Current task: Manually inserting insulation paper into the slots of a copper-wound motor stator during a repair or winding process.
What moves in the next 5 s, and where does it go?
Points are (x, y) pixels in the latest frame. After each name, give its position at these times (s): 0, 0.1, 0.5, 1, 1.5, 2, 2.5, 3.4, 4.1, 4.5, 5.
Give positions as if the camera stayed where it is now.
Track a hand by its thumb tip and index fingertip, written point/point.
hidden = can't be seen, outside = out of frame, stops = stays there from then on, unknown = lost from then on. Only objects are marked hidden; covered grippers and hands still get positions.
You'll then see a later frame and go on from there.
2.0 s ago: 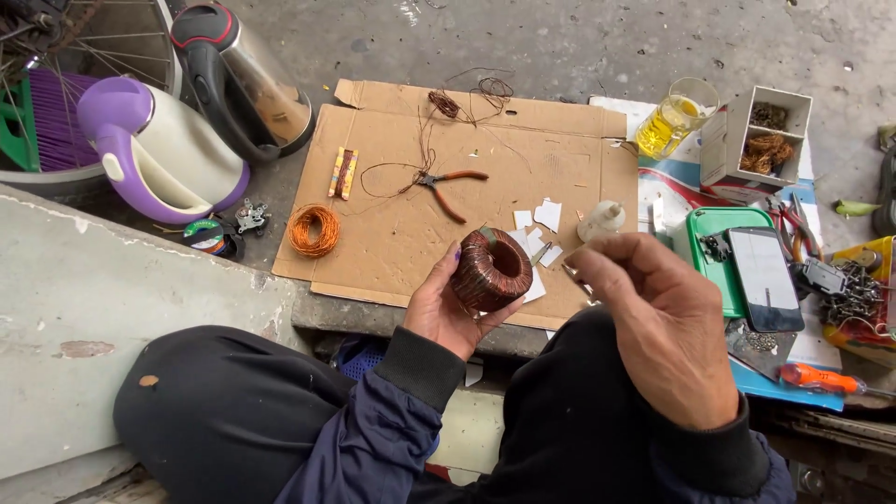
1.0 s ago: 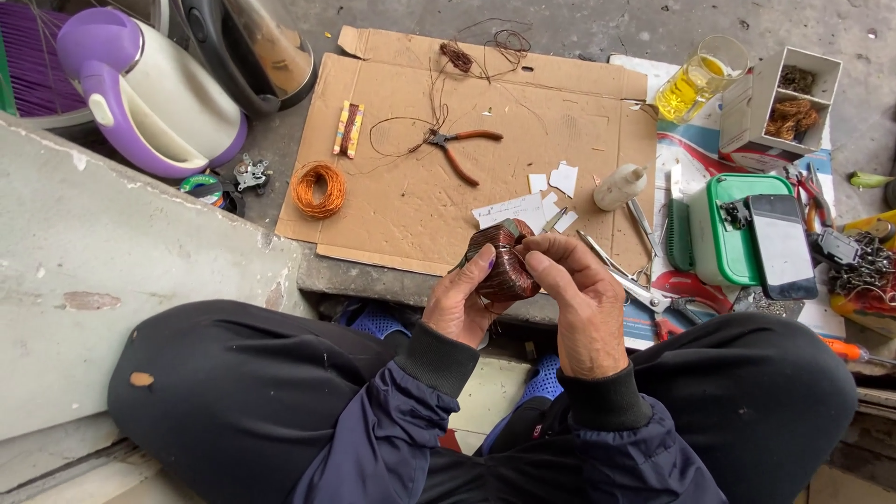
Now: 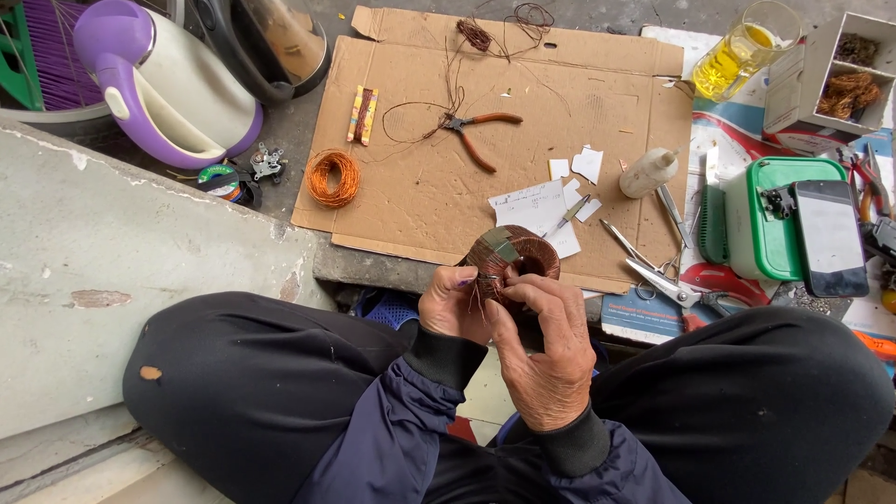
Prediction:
copper-wound ring stator: (512, 266) (512, 266) (513, 265) (514, 264) (515, 268) (514, 270) (521, 277) (525, 296) (531, 283) stops
left hand: (466, 274)/(493, 260) (468, 273)/(494, 261) (490, 269)/(505, 264) (504, 272)/(513, 260) (518, 268)/(522, 254) (516, 273)/(518, 260) (535, 284)/(533, 278) (524, 289)/(533, 288) (534, 288)/(537, 273) (534, 289)/(531, 270) (519, 291)/(525, 264)
right hand: (489, 310)/(510, 293) (490, 309)/(514, 289) (504, 278)/(518, 268) (522, 276)/(528, 270) (533, 271)/(537, 265) (531, 274)/(537, 264) (546, 273)/(549, 269) (550, 293)/(547, 286) (589, 273)/(567, 278) (560, 288)/(556, 290) (557, 290)/(550, 295)

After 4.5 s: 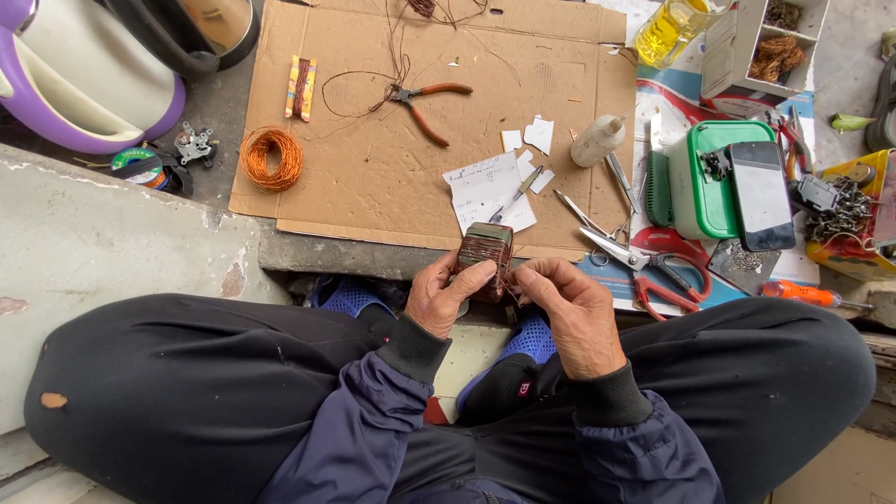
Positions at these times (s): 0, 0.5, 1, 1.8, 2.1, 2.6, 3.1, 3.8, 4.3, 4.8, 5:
copper-wound ring stator: (486, 260) (491, 264) (495, 268) (491, 264) (488, 261) (489, 263) (490, 265) (485, 268) (487, 275) (494, 286) (491, 286)
left hand: (494, 274)/(489, 254) (478, 276)/(483, 249) (485, 280)/(490, 255) (517, 289)/(503, 259) (510, 286)/(495, 261) (516, 287)/(498, 271) (511, 284)/(501, 268) (511, 277)/(500, 261) (501, 274)/(499, 262) (496, 270)/(497, 270) (498, 276)/(494, 271)
right hand: (519, 271)/(515, 273) (516, 274)/(510, 279) (527, 266)/(522, 272) (531, 274)/(531, 274) (527, 286)/(530, 281) (516, 286)/(522, 284) (527, 276)/(531, 284) (522, 273)/(528, 286) (519, 274)/(520, 279) (518, 273)/(518, 274) (514, 274)/(521, 263)

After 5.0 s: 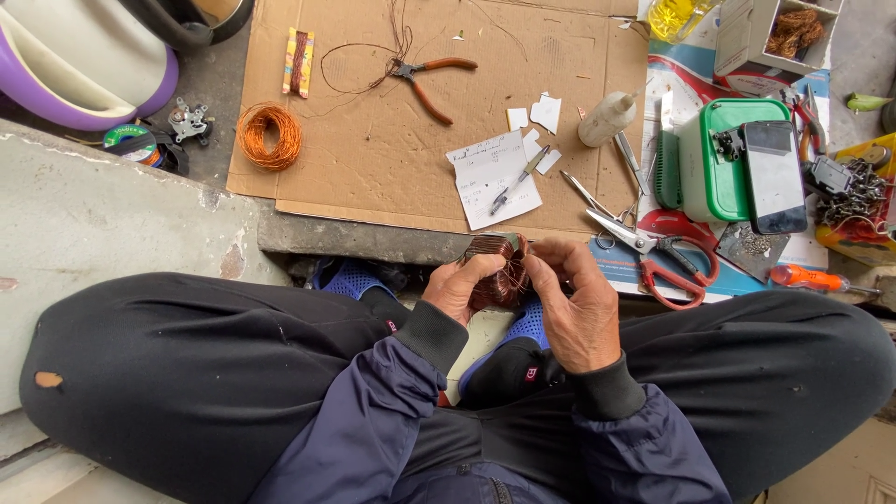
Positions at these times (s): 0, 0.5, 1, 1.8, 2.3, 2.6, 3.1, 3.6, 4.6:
right hand: (522, 259)/(529, 248) (515, 266)/(522, 253) (515, 256)/(507, 254) (525, 261)/(524, 272) (525, 273)/(532, 242) (518, 257)/(514, 250) (511, 257)/(509, 259) (510, 259)/(512, 256) (524, 269)/(523, 249)

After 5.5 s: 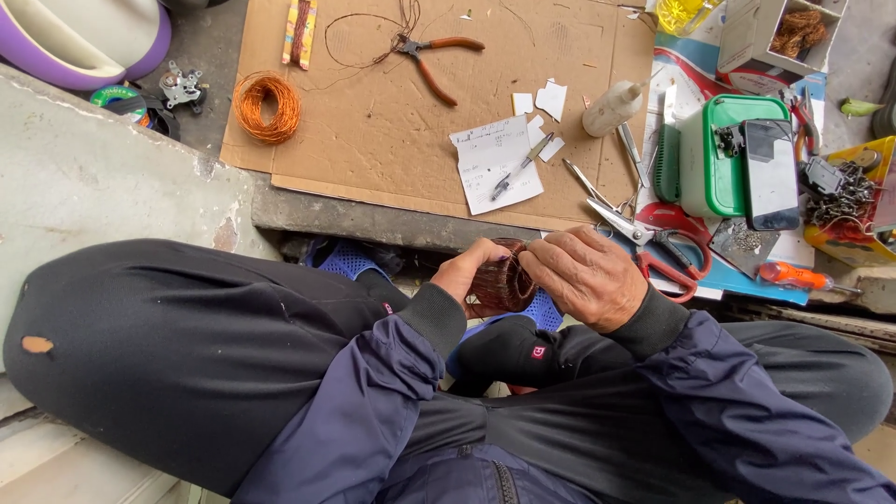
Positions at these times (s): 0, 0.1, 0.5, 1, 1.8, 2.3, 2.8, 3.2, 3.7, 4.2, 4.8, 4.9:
copper-wound ring stator: (501, 276) (502, 275) (499, 260) (506, 240) (502, 260) stops

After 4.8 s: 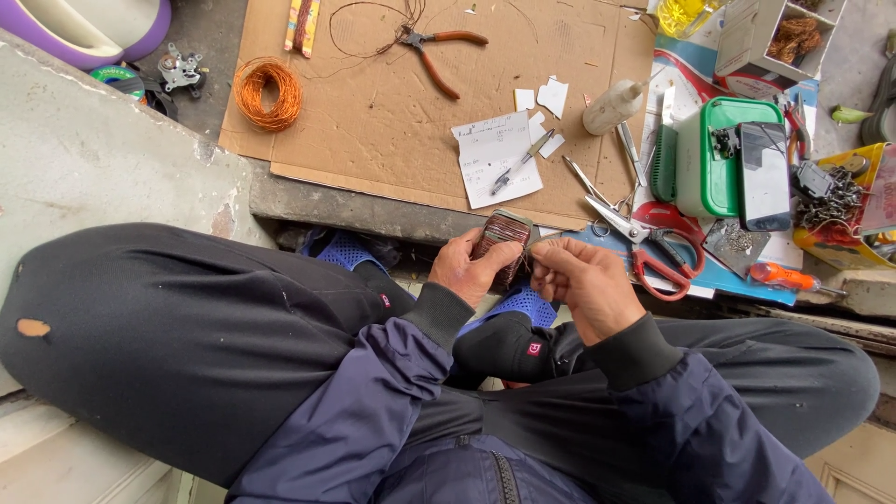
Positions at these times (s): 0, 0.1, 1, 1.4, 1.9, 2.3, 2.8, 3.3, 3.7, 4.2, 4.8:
copper-wound ring stator: (501, 249) (502, 249) (501, 256) (499, 251) (502, 251) (501, 254) (499, 248) (500, 244) (505, 232) (505, 227) (512, 234)
left hand: (526, 246)/(511, 251) (528, 247)/(515, 253) (528, 243)/(518, 248) (527, 243)/(516, 244) (531, 240)/(520, 248) (532, 238)/(522, 246) (528, 239)/(515, 244) (524, 235)/(515, 232) (509, 233)/(504, 215) (506, 232)/(502, 212) (502, 235)/(511, 225)
right hand: (540, 248)/(537, 258) (546, 243)/(542, 244) (539, 249)/(534, 244) (534, 253)/(532, 246) (533, 252)/(544, 233) (537, 243)/(530, 244) (529, 243)/(526, 238) (545, 226)/(542, 238) (548, 228)/(537, 232) (552, 231)/(544, 234) (539, 238)/(533, 251)

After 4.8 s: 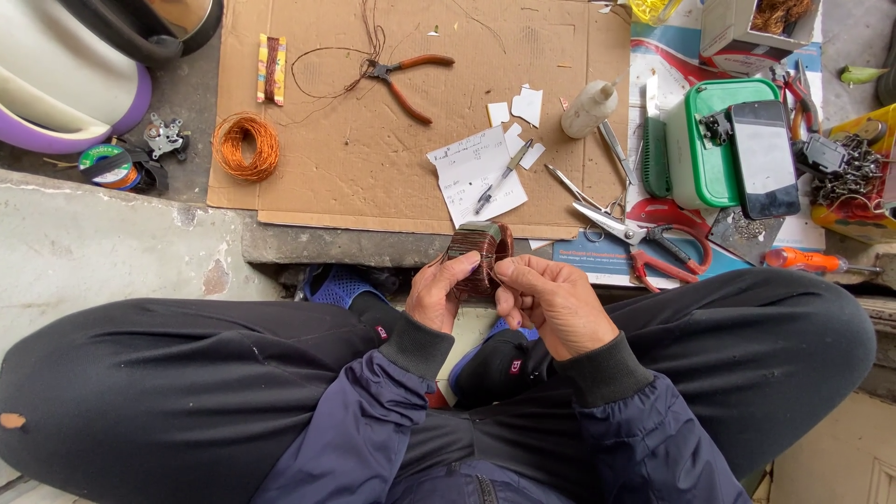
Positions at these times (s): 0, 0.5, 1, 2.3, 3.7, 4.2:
right hand: (504, 263)/(501, 276) (514, 260)/(511, 273) (528, 250)/(520, 258) (501, 270)/(496, 255) (488, 290)/(497, 283) (500, 282)/(505, 275)

